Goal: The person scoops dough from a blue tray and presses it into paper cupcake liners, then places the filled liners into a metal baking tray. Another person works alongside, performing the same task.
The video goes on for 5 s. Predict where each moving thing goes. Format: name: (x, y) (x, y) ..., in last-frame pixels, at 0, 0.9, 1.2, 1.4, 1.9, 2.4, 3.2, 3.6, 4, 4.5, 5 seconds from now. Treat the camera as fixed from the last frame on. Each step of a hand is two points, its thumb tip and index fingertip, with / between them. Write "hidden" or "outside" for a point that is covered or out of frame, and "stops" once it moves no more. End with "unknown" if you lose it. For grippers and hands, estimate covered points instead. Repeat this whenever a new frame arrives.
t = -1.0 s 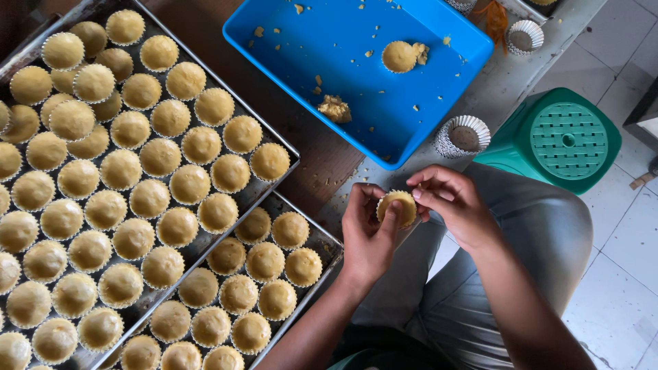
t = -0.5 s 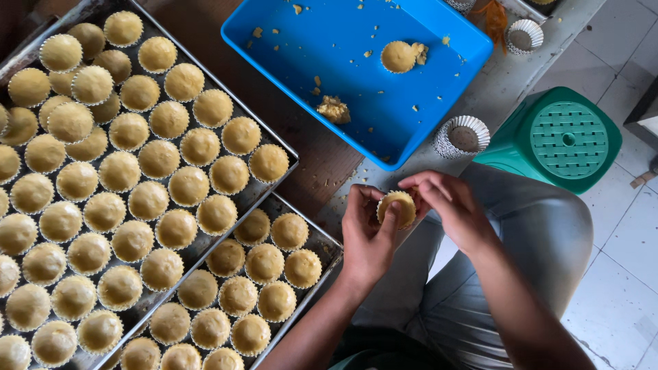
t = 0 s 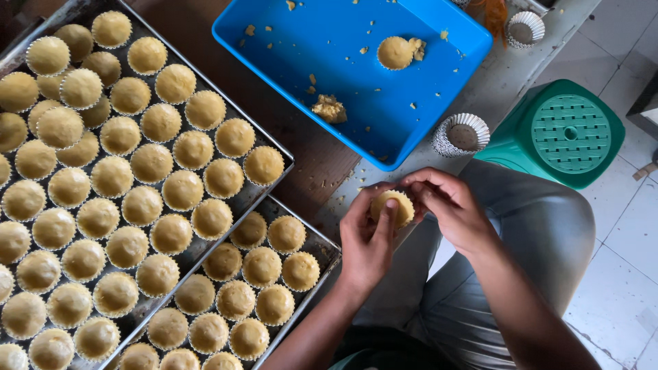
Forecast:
left hand: (388, 199)/(393, 184) (379, 201)/(381, 188) (384, 204)/(374, 197) (387, 205)/(377, 200) (384, 200)/(389, 188) (385, 209)/(387, 189) (383, 205)/(383, 193) (379, 207)/(380, 192) (378, 213)/(380, 192) (382, 216)/(383, 194) (390, 209)/(380, 191)
right hand: (414, 185)/(401, 184) (411, 186)/(397, 187) (403, 198)/(398, 196) (399, 197)/(395, 200) (406, 204)/(397, 194) (399, 196)/(389, 193) (405, 192)/(395, 192) (408, 195)/(407, 188) (407, 133)/(379, 133) (389, 132)/(382, 129) (392, 147)/(388, 134)

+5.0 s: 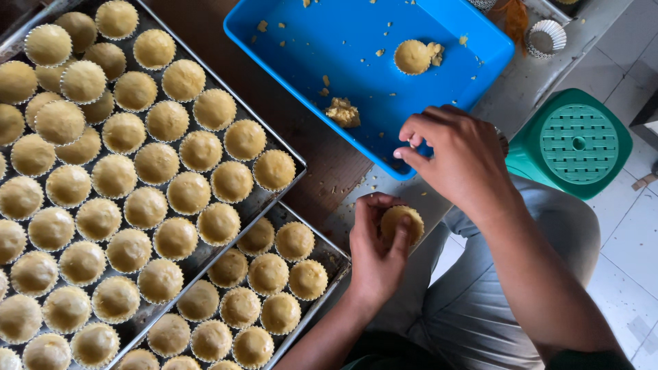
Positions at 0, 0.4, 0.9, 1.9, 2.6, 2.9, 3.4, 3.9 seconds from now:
dough-lined fluted tart cup: (402, 225) (404, 228) (408, 227) (412, 218) (414, 217) (411, 214) (410, 212) (409, 220)
left hand: (402, 219)/(393, 200) (409, 222)/(387, 197) (413, 222)/(378, 193) (409, 218)/(406, 195) (413, 220)/(407, 195) (416, 221)/(407, 189) (409, 222)/(396, 187) (400, 210)/(396, 207)
right hand: (407, 154)/(403, 142) (419, 152)/(401, 136) (421, 212)/(416, 212) (420, 178)/(394, 159) (413, 170)/(416, 158) (408, 200)/(404, 189) (410, 197)/(400, 199) (416, 200)/(407, 195)

